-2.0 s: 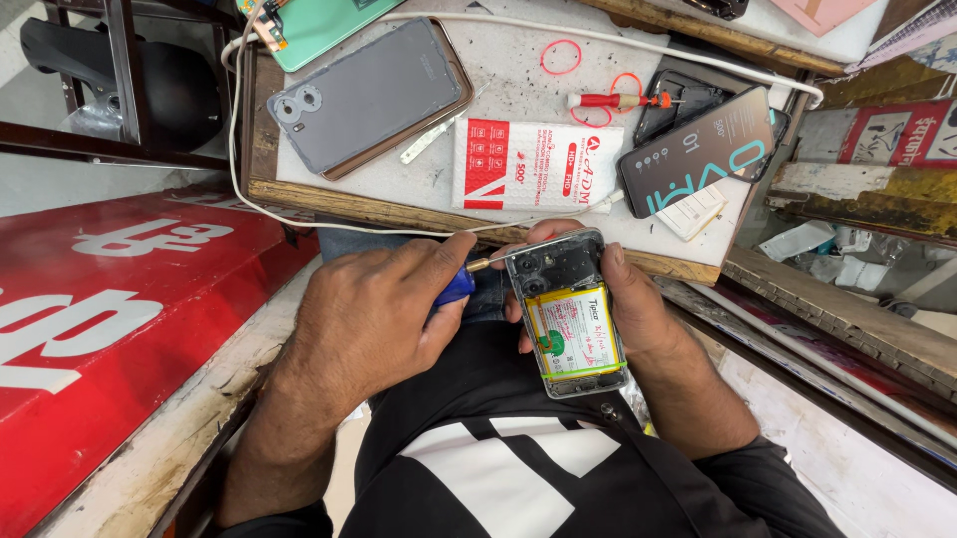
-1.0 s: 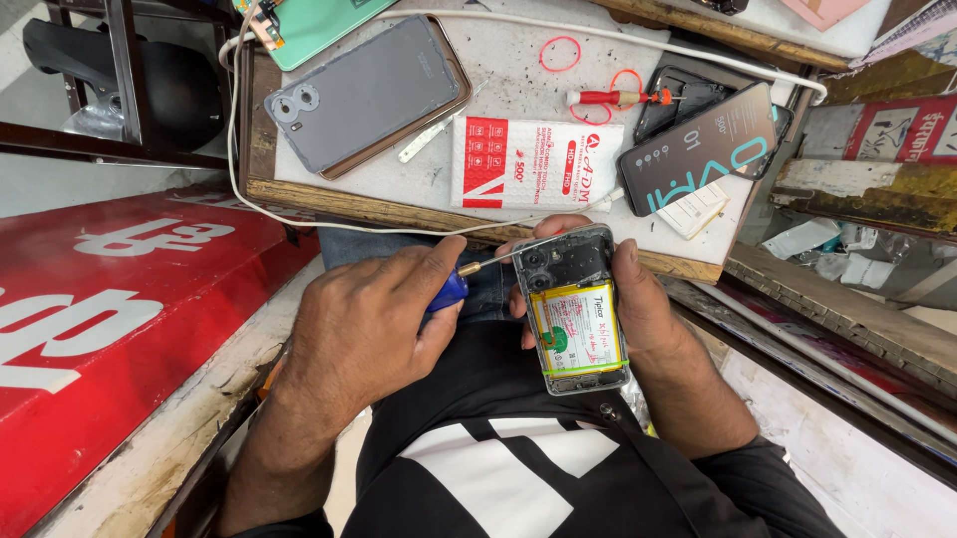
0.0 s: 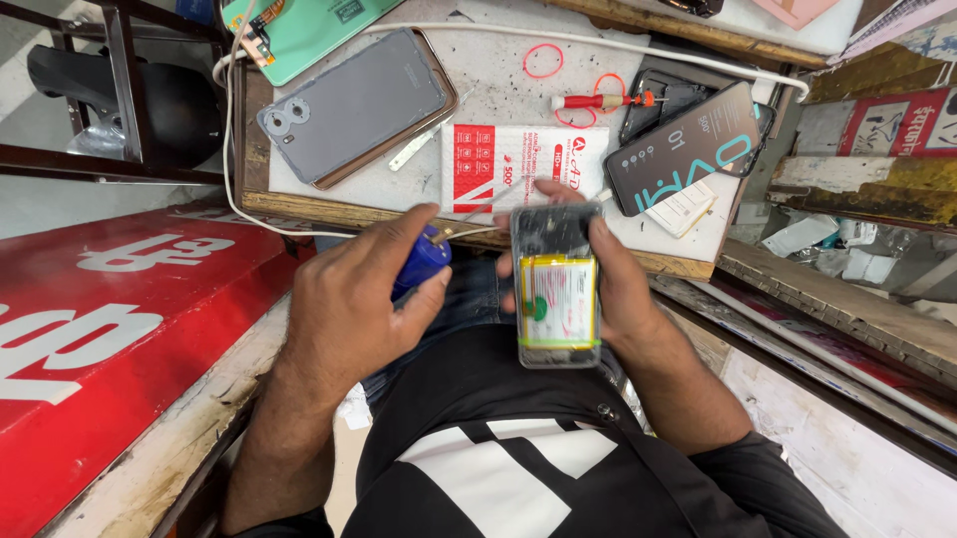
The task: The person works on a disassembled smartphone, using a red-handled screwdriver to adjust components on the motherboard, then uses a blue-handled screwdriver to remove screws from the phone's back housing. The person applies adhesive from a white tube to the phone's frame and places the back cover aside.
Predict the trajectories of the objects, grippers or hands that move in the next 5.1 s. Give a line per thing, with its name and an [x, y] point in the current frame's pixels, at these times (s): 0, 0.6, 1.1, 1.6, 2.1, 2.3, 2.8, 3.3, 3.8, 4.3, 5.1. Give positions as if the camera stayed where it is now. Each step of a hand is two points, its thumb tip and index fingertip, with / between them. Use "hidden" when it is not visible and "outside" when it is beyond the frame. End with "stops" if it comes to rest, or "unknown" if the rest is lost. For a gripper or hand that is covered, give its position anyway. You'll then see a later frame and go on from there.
opened smartphone with exposed battery: [558, 287] [524, 172] [514, 177] [514, 177] [514, 177] [514, 177] [520, 162] [521, 174] [509, 172] stops
blue-handled screwdriver tool: [419, 263] [412, 260] [454, 297] [489, 373] [453, 55] [468, 36] stops
thin green tape strip: [558, 344] [461, 185] stops
left hand: [445, 275]/[428, 208] [439, 269]/[419, 203] [482, 323]/[475, 255] [523, 426]/[539, 363] [509, 81]/[536, 34] [524, 70]/[547, 18] [515, 199]/[550, 138] [519, 226]/[555, 161] [461, 146]/[454, 101] [539, 148]/[544, 116] [469, 320]/[473, 310]
right hand: [605, 211]/[539, 180] [596, 174]/[609, 124] [573, 256]/[563, 226] [858, 307]/[827, 322] [809, 250]/[813, 253] [792, 241]/[830, 222] [612, 223]/[617, 204] [632, 256]/[639, 238] [605, 231]/[616, 200] [671, 188]/[685, 147] [892, 10]/outside

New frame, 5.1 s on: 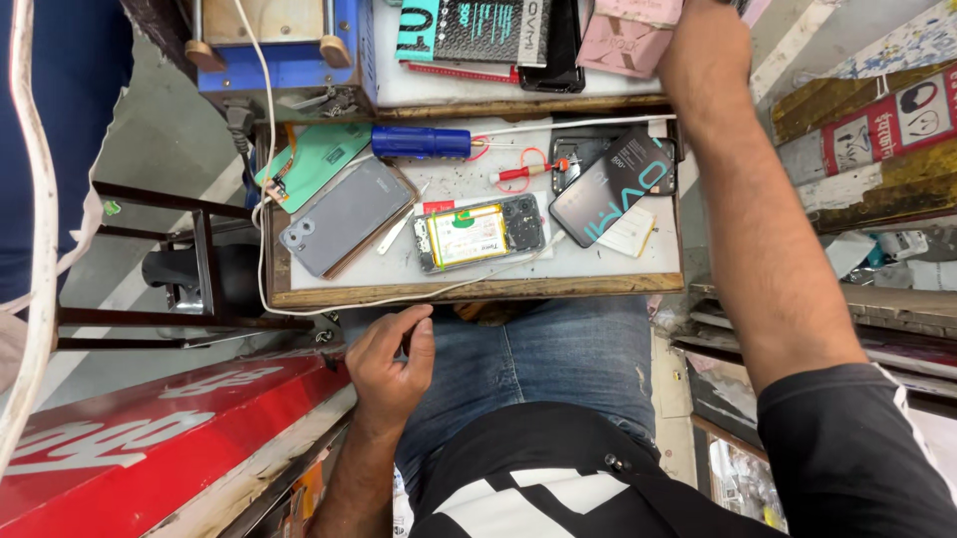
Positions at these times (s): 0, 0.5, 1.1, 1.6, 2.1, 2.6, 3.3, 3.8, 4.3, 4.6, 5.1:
opened smartphone with exposed battery: [478, 233] [478, 233] [478, 233] [478, 233] [478, 233] [478, 233] [482, 228] [459, 220] [544, 224] [532, 220] [526, 222]
white adhesive tube with red band: hidden hidden [678, 12] [741, 45] [473, 303] [462, 299] [452, 206] [378, 214] [487, 286] [526, 293] [520, 297]
small white tube cap: hidden hidden hidden [754, 98] [544, 301] [507, 277] [494, 191] [372, 173] [532, 308] [564, 312] [563, 308]
thin green tape strip: [432, 241] [432, 241] [432, 241] [432, 241] [432, 241] [432, 241] [438, 257] [442, 270] hidden hidden hidden
left hand: [426, 316]/[426, 305] [430, 330]/[429, 319] [393, 282]/[392, 271] [421, 272]/[424, 260] [456, 316]/[450, 284] [464, 316]/[462, 279] [443, 220]/[440, 190] [424, 226]/[408, 206] [488, 272]/[497, 246] [523, 269]/[526, 253] [517, 298]/[520, 272]

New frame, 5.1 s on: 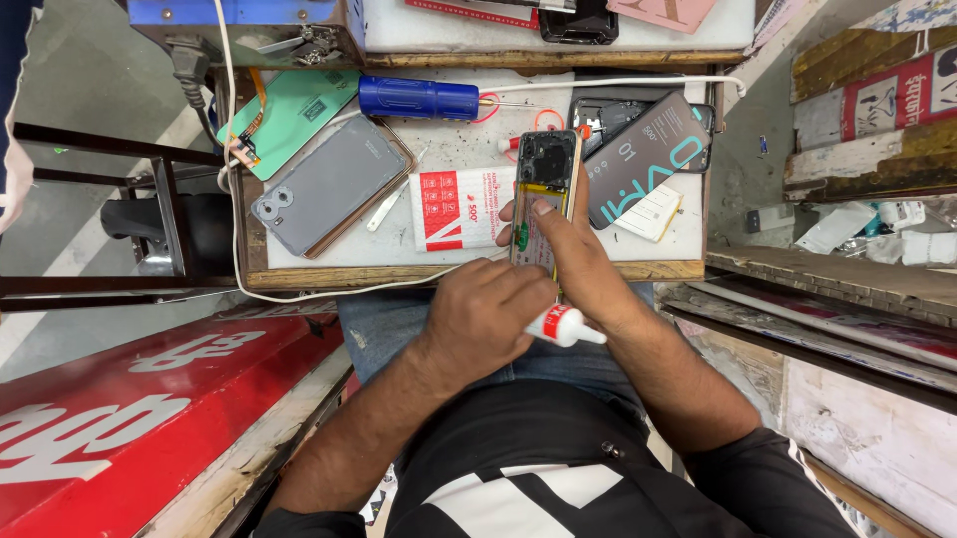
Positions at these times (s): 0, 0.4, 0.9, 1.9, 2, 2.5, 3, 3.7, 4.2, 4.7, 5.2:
opened smartphone with exposed battery: [544, 214] [568, 211] [523, 218] [485, 207] stops
white adhesive tube with red band: [543, 320] [492, 339] [293, 229] [401, 206] [402, 215] [472, 298] [462, 302] [454, 290] [368, 278] stops
small white tube cap: [594, 336] [523, 339] [289, 191] [408, 167] [407, 182] [511, 272] [550, 289] [537, 274] [604, 251] [524, 269] [525, 268]
thin green tape strip: hidden [544, 314] [305, 177] hidden hidden hidden hidden hidden hidden hidden hidden
left hand: [539, 317]/[546, 292] [516, 351]/[515, 326] [334, 212]/[295, 197] [422, 213]/[391, 180] [423, 218]/[391, 184] [484, 318]/[465, 270] [435, 310]/[452, 297] [433, 307]/[436, 282] [354, 294]/[359, 276] [364, 298]/[340, 279] [371, 288]/[348, 271]
right hand: [539, 201]/[542, 163] [583, 183]/[537, 174] [545, 191]/[506, 176] [522, 269]/[502, 241] [514, 284]/[505, 244] [513, 286]/[510, 252] [549, 291]/[548, 278] [536, 282]/[534, 264] [582, 259]/[592, 253] [504, 269]/[495, 229] [507, 262]/[496, 223]

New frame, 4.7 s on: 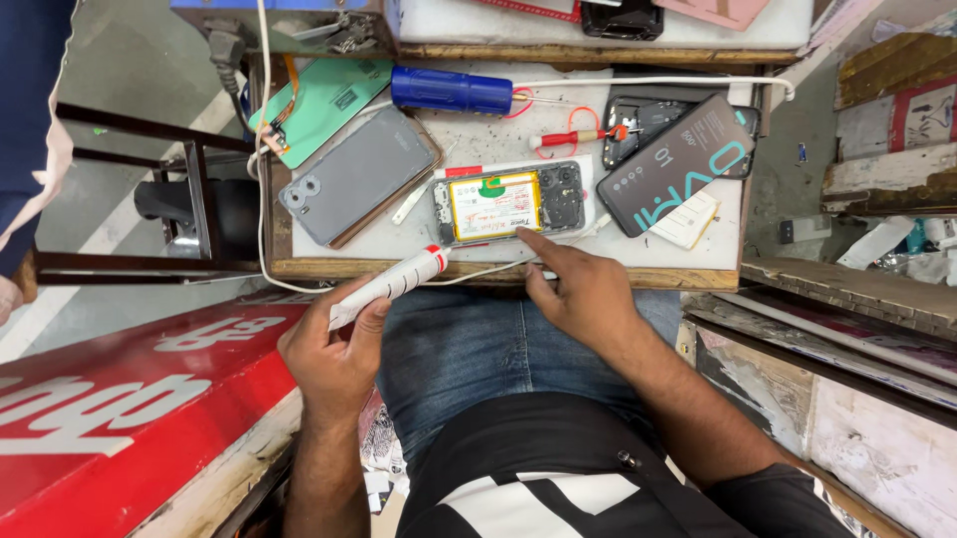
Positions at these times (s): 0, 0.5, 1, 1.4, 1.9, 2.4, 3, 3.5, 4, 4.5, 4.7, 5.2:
white adhesive tube with red band: [387, 287] [390, 280] [395, 277] [384, 275] [383, 264] [380, 255] [375, 237] [375, 217] [386, 205] [407, 199] [416, 196] [446, 187]
small white tube cap: [549, 275] [550, 274] [552, 271] [554, 271] [553, 272] [556, 272] [566, 281] [565, 272] [564, 271] [569, 275] stops
left hand: [384, 297]/[360, 276] [391, 288]/[369, 269] [388, 285]/[369, 268] [379, 285]/[359, 270] [376, 274]/[357, 260] [374, 262]/[356, 249] [371, 243]/[352, 235] [368, 222]/[351, 212] [382, 210]/[365, 200] [404, 201]/[387, 191] [410, 200]/[394, 191] [445, 194]/[426, 181]
right hand: [529, 274]/[521, 232] [531, 266]/[522, 226] [534, 264]/[523, 224] [537, 261]/[524, 225] [536, 261]/[522, 226] [540, 261]/[525, 231] [549, 266]/[534, 253] [547, 255]/[535, 226] [547, 254]/[532, 229] [550, 260]/[536, 247] [551, 263]/[539, 252] [555, 265]/[543, 256]

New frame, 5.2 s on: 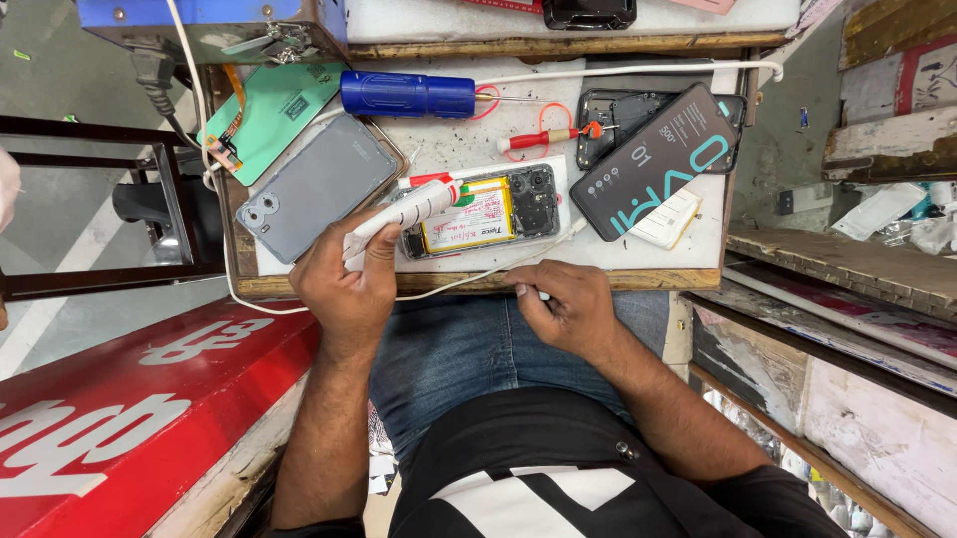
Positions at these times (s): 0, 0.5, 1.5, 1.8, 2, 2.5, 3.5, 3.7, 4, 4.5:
white adhesive tube with red band: [399, 215] [434, 205] [483, 189] [497, 189] [501, 196] [504, 215] [506, 251] [506, 255] [497, 260] [488, 263]
small white tube cap: [543, 296] [544, 296] [546, 297] [548, 297] [550, 298] [549, 303] [551, 309] stops
left hand: [397, 223]/[378, 209] [432, 212]/[414, 197] [481, 198]/[463, 180] [493, 197]/[474, 177] [496, 203]/[480, 183] [498, 223]/[485, 203] [504, 261]/[493, 239] [502, 265]/[491, 244] [495, 270]/[480, 248] [483, 273]/[472, 253]
right hand: [523, 283]/[510, 275] [523, 283]/[511, 277] [524, 285]/[514, 279] [526, 285]/[516, 279] [528, 288]/[517, 282] [528, 296]/[516, 291] [531, 309]/[519, 302] [531, 314]/[521, 307] stops

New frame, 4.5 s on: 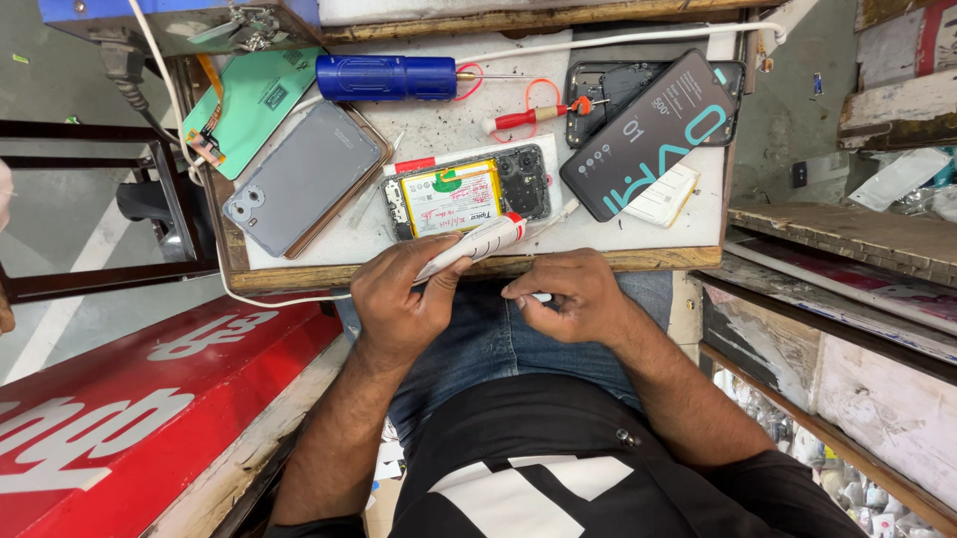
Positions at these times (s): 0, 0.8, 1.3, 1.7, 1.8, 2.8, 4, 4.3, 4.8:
white adhesive tube with red band: [471, 247] [439, 261] [413, 267] [396, 272] [392, 272] [341, 289] [291, 301] [417, 271] [427, 279]
small white tube cap: [541, 296] [541, 297] [544, 296] [542, 294] [543, 293] [541, 290] [528, 284] [528, 258] [529, 292]
left hand: [466, 256]/[453, 237] [431, 270]/[413, 252] [406, 276]/[388, 259] [391, 283]/[372, 267] [386, 283]/[368, 268] [333, 301]/[315, 288] [266, 313]/[255, 290] [359, 287]/[377, 257] [376, 279]/[409, 264]
right hand: [523, 299]/[512, 292] [526, 298]/[513, 293] [525, 296]/[513, 294] [526, 294]/[512, 291] [526, 294]/[513, 291] [522, 290]/[512, 286] [514, 288]/[506, 280] [534, 271]/[531, 242] [546, 298]/[526, 279]

